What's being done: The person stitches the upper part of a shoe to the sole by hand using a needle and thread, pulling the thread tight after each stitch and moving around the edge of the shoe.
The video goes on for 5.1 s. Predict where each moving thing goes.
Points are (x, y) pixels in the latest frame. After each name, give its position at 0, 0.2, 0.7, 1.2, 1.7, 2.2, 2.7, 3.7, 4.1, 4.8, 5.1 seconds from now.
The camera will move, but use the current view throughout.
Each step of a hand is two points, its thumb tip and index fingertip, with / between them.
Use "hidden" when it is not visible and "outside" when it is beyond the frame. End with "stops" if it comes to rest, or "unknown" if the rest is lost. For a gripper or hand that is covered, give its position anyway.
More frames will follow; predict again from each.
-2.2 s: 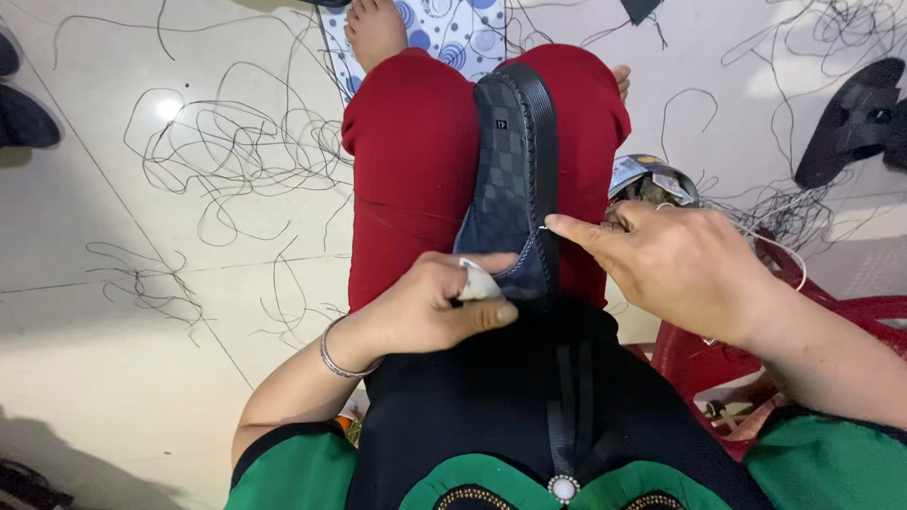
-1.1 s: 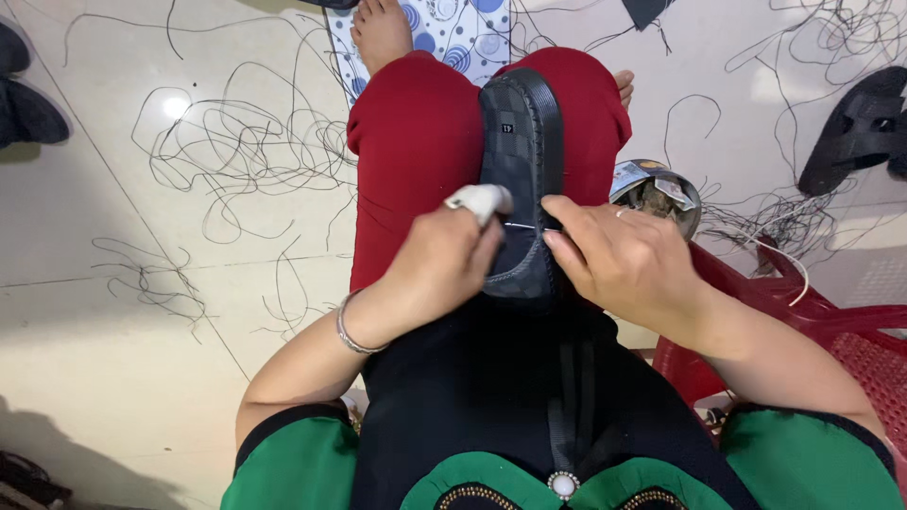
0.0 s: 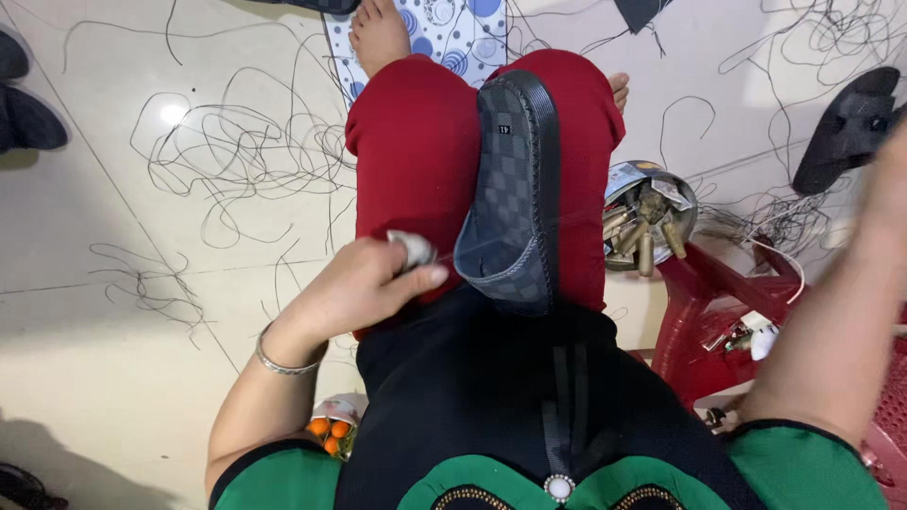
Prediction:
dark checkered slipper: (513, 190) (513, 190) (513, 190) (513, 190) (505, 182) (518, 177) (519, 184) (517, 212) stops
stitching awl needle: (613, 242) (612, 230) (610, 203) (612, 216) (558, 219) (546, 218) (660, 225) (629, 274) (647, 268) (524, 270) (553, 268)
black sewing thread: (567, 221) (476, 229) (408, 183) (403, 203) (403, 204) (399, 209) (563, 223) (563, 257) (578, 267) (399, 263) (578, 231)
left hand: (441, 268)/(410, 281) (432, 271)/(458, 273) (215, 81)/(279, 110) (183, 147)/(198, 169) (516, 328)/(510, 312) (521, 287)/(487, 287) (491, 214)/(503, 168) (480, 238)/(470, 204) (444, 207)/(452, 195) (516, 314)/(522, 265) (450, 294)/(406, 306)
right hand: (900, 95)/(889, 91) (795, 141)/(816, 111) (594, 184)/(609, 242) (617, 238)/(598, 194) (585, 220)/(546, 211) (552, 221)/(548, 196) (678, 237)/(655, 189) (613, 263)/(610, 281) (626, 257)/(621, 269) (621, 241)/(615, 214) outside/(895, 79)

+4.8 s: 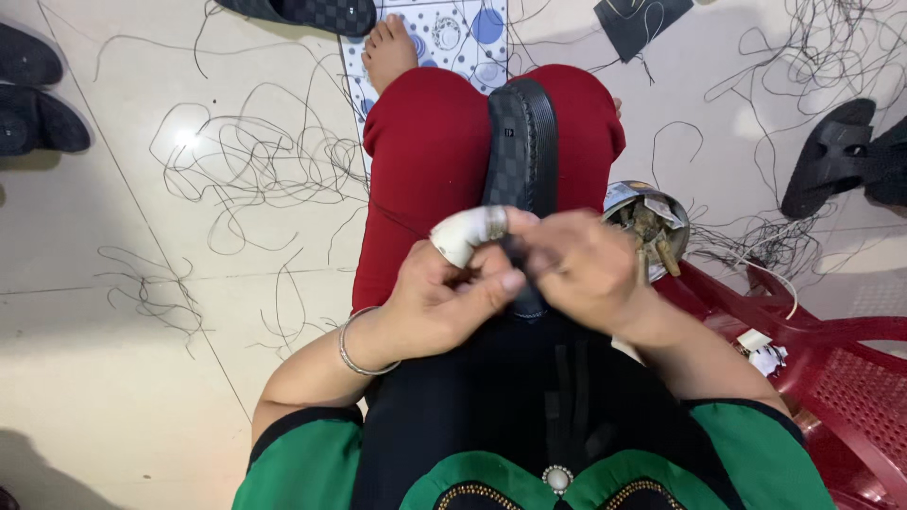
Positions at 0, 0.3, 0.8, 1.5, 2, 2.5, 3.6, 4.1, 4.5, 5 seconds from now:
stitching awl needle: (522, 249) (548, 244) (615, 229) (586, 218) (554, 214) (543, 215) hidden (601, 215) (607, 226) (570, 213)
black sewing thread: (404, 224) (573, 215) (427, 148) (422, 209) (388, 202) (393, 202) (591, 189) (542, 222) (558, 207) (430, 198)
left hand: (512, 271)/(518, 226) (450, 268)/(408, 281) (231, 25)/(306, 33) (232, 157)/(201, 157) (525, 238)/(529, 160) (507, 255)/(519, 235) (473, 224)/(480, 211) (352, 78)/(403, 32) (538, 214)/(514, 157) (343, 144)/(326, 106)
right hand: (612, 222)/(607, 196) (881, 127)/(863, 90) (587, 220)/(568, 242) (611, 236)/(565, 217) (561, 220)/(555, 203) (555, 213)/(549, 183) (719, 158)/(727, 148) (560, 241)/(556, 232) (599, 209)/(593, 241) (603, 227)/(555, 209)

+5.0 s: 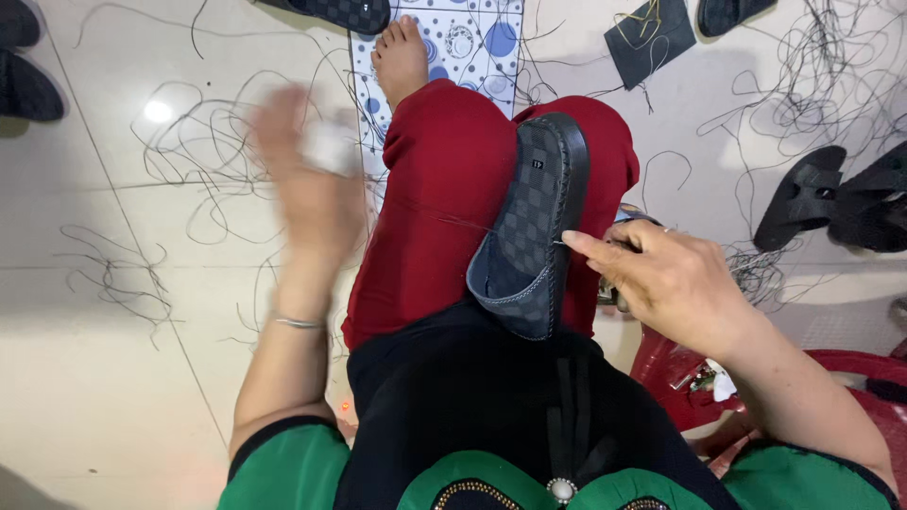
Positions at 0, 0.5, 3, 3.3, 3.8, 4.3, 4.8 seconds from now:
dark checkered slipper: (536, 224) (543, 222) (534, 217) (534, 217) (547, 215) stops
stitching awl needle: (587, 244) (560, 237) (620, 254) (660, 225) (597, 233) (577, 235) (578, 236)
black sewing thread: (446, 217) (413, 209) (582, 227) (445, 222) (409, 181) (428, 200) (437, 214)
left hand: (366, 158)/(351, 118) (548, 272)/(545, 193) (473, 152)/(472, 140) (379, 195)/(392, 194) (556, 270)/(554, 158) (549, 290)/(543, 272) (538, 311)/(536, 295)
right hand: (618, 260)/(574, 240) (562, 247)/(570, 221) (634, 216)/(613, 248) (650, 234)/(641, 182) (637, 257)/(579, 230) (582, 245)/(583, 208) (580, 245)/(584, 212)

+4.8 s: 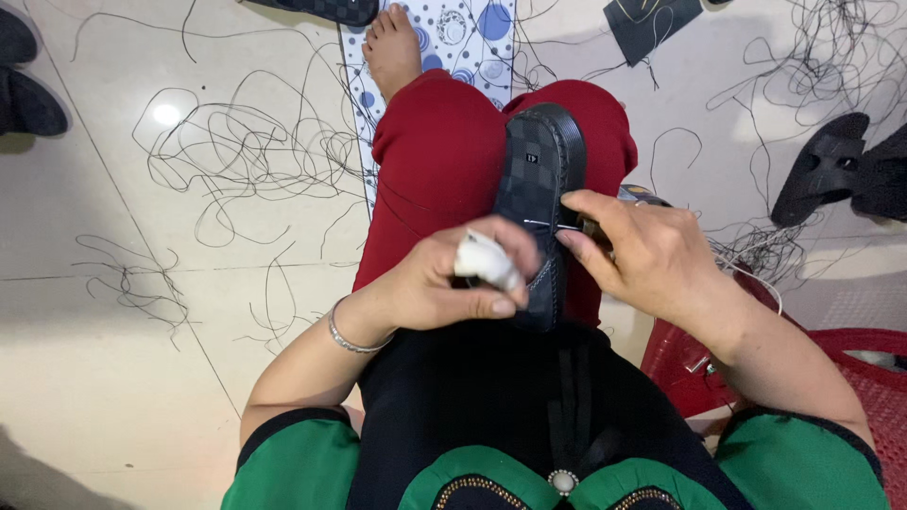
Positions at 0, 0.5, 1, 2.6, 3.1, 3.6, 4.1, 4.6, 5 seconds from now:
dark checkered slipper: (539, 210) (541, 217) (545, 218) (548, 210) (548, 210) (554, 196) (542, 210) (552, 206) (555, 209)
stitching awl needle: (567, 227) (568, 230) (590, 236) (789, 220) (638, 235) (693, 286) (598, 233) (583, 228) (580, 233)
black sewing thread: (418, 213) (525, 227) (560, 233) (620, 214) (461, 136) (485, 197) (487, 206) (541, 218) (539, 217)
left hand: (523, 307)/(522, 290) (545, 279)/(533, 259) (539, 244)/(547, 213) (481, 238)/(471, 229) (334, 33)/outside (578, 275)/(572, 216) (425, 166)/(362, 102) (544, 248)/(536, 205) (532, 224)/(540, 198)
right hand: (570, 236)/(573, 202) (570, 242)/(572, 205) (610, 251)/(590, 219) (862, 187)/(858, 193) (599, 255)/(588, 249) (677, 262)/(653, 249) (608, 246)/(580, 229) (578, 238)/(580, 208) (576, 243)/(588, 206)

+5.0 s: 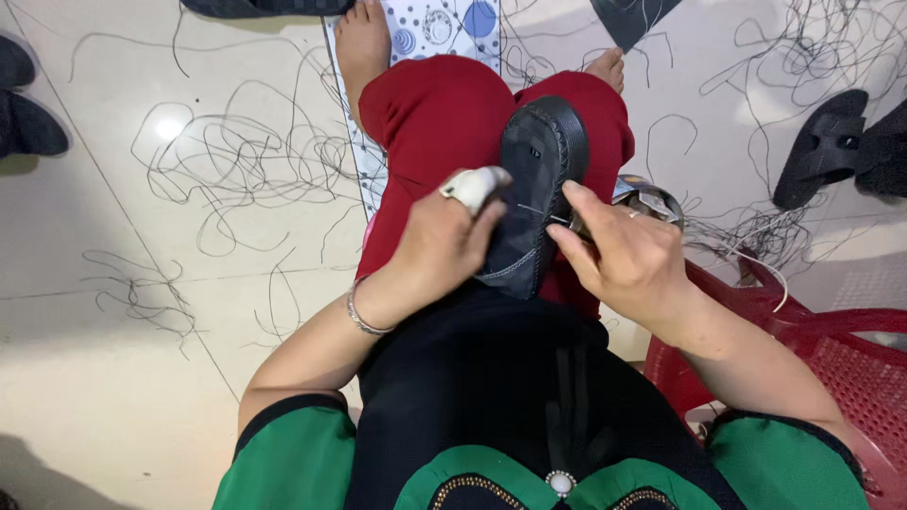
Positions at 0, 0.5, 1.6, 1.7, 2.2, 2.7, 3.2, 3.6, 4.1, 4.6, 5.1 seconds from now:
stitching awl needle: (561, 220) (619, 261) (618, 231) (618, 228) (635, 238) (586, 223) (550, 202) (562, 214) (562, 217) (613, 224) (625, 260)
black sewing thread: (516, 205) (557, 239) hidden hidden (570, 231) (441, 182) (401, 169) (409, 208) (510, 201) (564, 216) (561, 227)
left hand: (512, 214)/(518, 188) (511, 217)/(483, 222) (462, 237)/(482, 237) (422, 156)/(480, 150) (432, 150)/(400, 127) (276, 118)/(245, 106) (540, 243)/(542, 125) (536, 275)/(542, 250) (500, 268)/(503, 263) (518, 213)/(516, 196) (500, 191)/(501, 149)
right hand: (558, 231)/(566, 193) (602, 265)/(593, 285) (815, 162)/(802, 179) (604, 215)/(610, 211) (627, 210)/(604, 240) (588, 238)/(564, 219) (563, 211)/(569, 203) (560, 226)/(574, 187) (559, 226)/(571, 181) (632, 234)/(617, 182) (610, 229)/(623, 275)

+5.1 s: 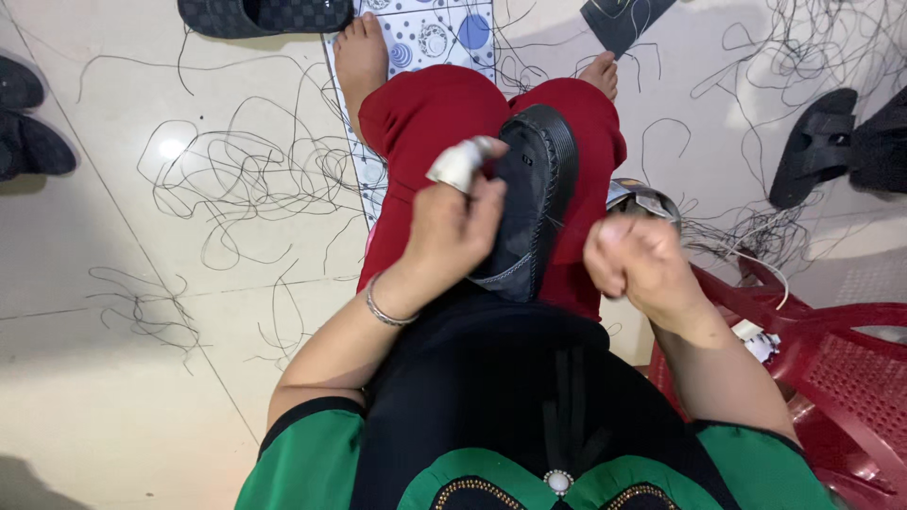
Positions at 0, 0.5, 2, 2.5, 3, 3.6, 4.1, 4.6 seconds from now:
stitching awl needle: (621, 255) (756, 193) (756, 217) (632, 190) (639, 191) (569, 208) (559, 205) (631, 218)
black sewing thread: (558, 222) (588, 209) (583, 209) (429, 153) (425, 186) (403, 183) (512, 191) (565, 207)
left hand: (498, 189)/(499, 149) (351, 157)/(358, 141) (446, 228)/(483, 211) (223, 19)/(289, 37) (160, 110)/(182, 129) (543, 240)/(542, 122) (515, 257)/(530, 234) (517, 203)/(511, 183)
right hand: (606, 224)/(620, 270) (822, 143)/(820, 141) (786, 157)/(791, 141) (630, 159)/(618, 204) (645, 224)/(638, 178) (577, 219)/(576, 195) (561, 206)/(570, 179) (611, 231)/(600, 209)

